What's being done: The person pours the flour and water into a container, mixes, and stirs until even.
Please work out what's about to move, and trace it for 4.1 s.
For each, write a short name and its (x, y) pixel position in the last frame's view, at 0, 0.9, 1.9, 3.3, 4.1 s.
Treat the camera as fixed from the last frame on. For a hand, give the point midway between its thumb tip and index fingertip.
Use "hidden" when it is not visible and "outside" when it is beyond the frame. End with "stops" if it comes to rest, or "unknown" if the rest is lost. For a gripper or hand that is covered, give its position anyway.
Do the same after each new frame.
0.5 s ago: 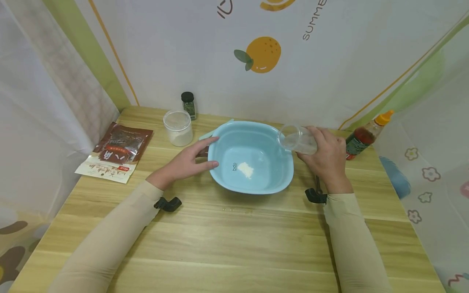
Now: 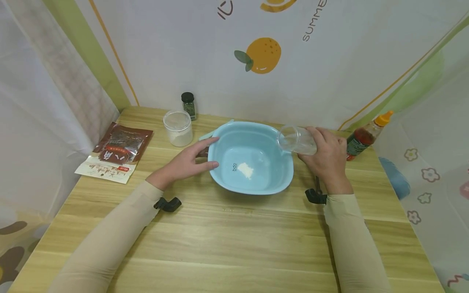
clear drinking glass: (297, 140) (297, 141) (297, 141) (302, 138) (315, 133)
right hand: (305, 139) (305, 138) (306, 137) (304, 139) (313, 133)

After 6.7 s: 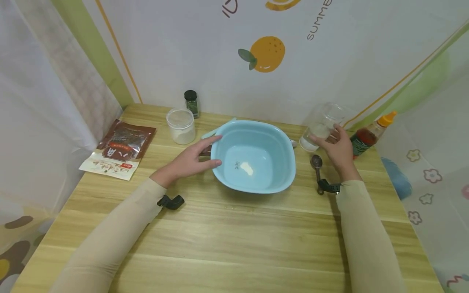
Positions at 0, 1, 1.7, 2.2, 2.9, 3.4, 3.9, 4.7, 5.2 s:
right hand: (326, 129) (335, 149) (327, 168) (322, 176) (320, 181) (319, 183) (318, 183) (319, 183) (323, 176)

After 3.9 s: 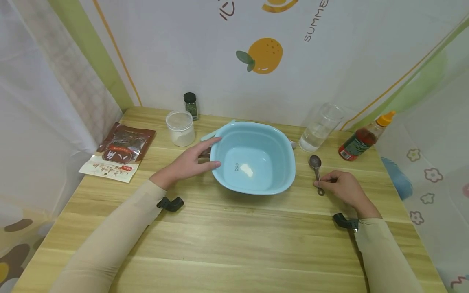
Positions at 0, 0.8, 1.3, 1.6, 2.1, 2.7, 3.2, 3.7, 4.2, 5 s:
dark metal measuring spoon: (317, 172) (314, 171) (317, 164) (321, 155) (316, 140) (291, 122) (280, 122) (275, 129) (269, 142) (265, 157)
right hand: (318, 184) (319, 184) (322, 177) (326, 169) (324, 154) (303, 132) (294, 129) (289, 134) (282, 144) (273, 156)

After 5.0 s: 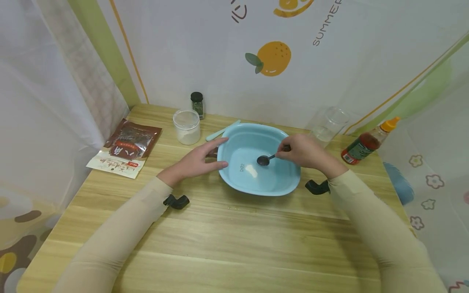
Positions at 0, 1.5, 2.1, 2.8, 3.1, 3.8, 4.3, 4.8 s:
dark metal measuring spoon: (270, 158) (270, 165) (270, 166) (267, 167) (269, 163) stops

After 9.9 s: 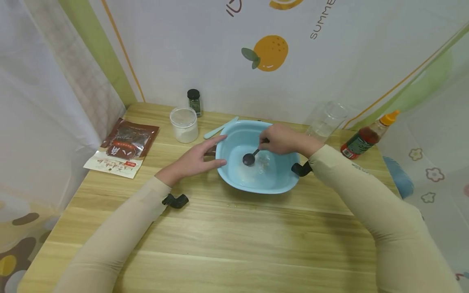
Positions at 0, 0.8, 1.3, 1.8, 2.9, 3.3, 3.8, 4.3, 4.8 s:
dark metal measuring spoon: (255, 153) (259, 158) (261, 163) (270, 157) (264, 164) (260, 166) (256, 160) (251, 159) (248, 163)
right hand: (262, 150) (264, 152) (267, 155) (274, 151) (271, 156) (266, 158) (262, 153) (257, 155) (253, 158)

